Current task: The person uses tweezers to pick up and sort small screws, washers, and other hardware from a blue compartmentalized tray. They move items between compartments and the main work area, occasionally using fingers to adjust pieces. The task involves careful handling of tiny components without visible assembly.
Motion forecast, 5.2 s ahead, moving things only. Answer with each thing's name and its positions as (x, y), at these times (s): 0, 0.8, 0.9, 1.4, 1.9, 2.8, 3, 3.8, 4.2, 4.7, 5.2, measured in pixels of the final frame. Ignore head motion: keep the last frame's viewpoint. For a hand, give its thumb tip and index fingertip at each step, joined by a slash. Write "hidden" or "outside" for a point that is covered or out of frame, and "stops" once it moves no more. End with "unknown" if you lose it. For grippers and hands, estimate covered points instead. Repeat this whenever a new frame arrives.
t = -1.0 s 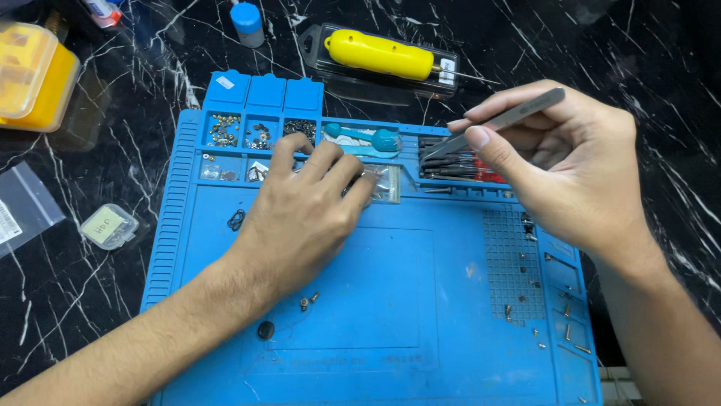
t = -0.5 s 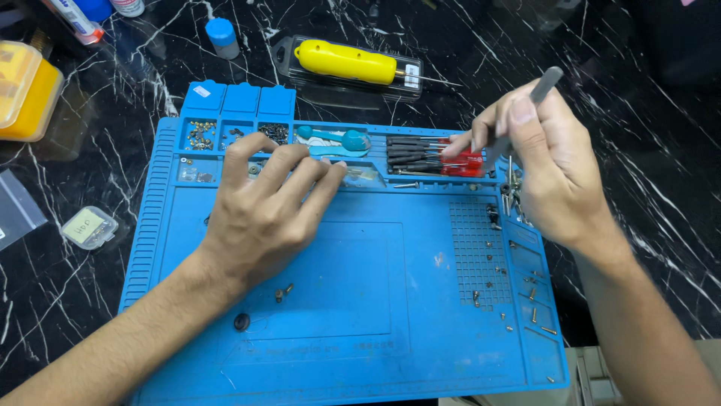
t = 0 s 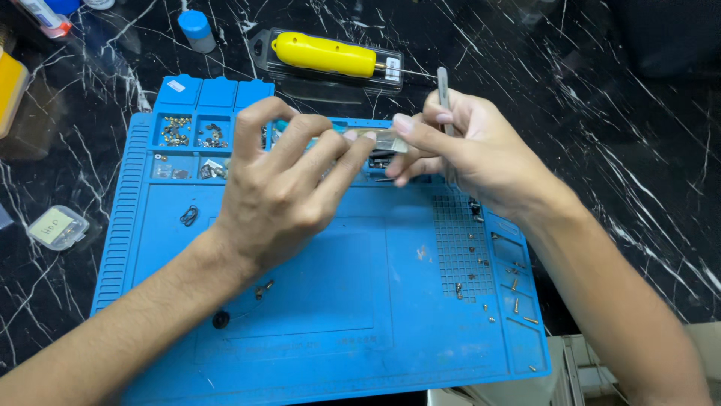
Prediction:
gray metal tweezers: (447, 122) (385, 93) (385, 94) (367, 122) (402, 125) (323, 134) (304, 137) hidden hidden hidden hidden
small clear plastic bag of metal parts: (379, 141) (341, 143) (341, 143) (336, 164) stops
left hand: (357, 125)/(364, 135) (277, 152)/(285, 135) (277, 152)/(280, 133) (265, 158)/(266, 133) (195, 129)/(186, 95) (177, 116)/(172, 84) (255, 198)/(245, 170) (251, 181)/(253, 151) (245, 192)/(244, 161) (234, 196)/(227, 147) (235, 178)/(240, 159)
right hand: (394, 124)/(439, 124) (354, 141)/(402, 125) (353, 139)/(401, 122) (348, 163)/(384, 150) (373, 158)/(430, 153) (307, 162)/(346, 152) (285, 162)/(323, 151) (288, 185)/(281, 165) (291, 186)/(276, 165) (296, 185)/(290, 172) (300, 182)/(301, 170)

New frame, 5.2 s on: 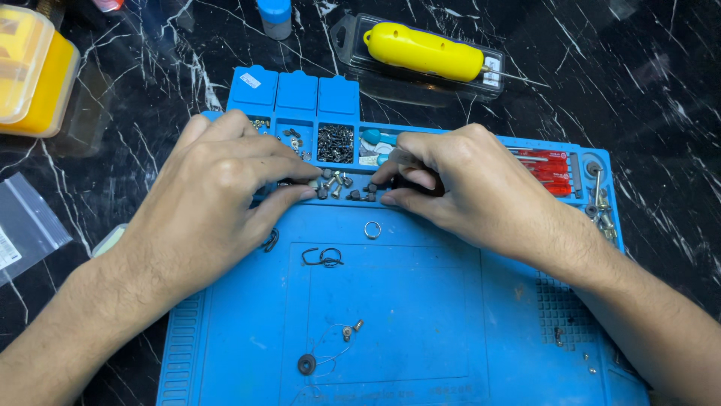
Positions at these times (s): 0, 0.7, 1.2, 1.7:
gray metal tweezers: hidden (390, 174) (396, 169) (429, 277)
left hand: (311, 194)/(316, 171) (332, 206)/(320, 177) (333, 184)/(335, 173) (387, 269)/(377, 250)
right hand: (383, 201)/(387, 189) (372, 195)/(415, 194) (375, 186)/(443, 184) (437, 309)/(411, 277)

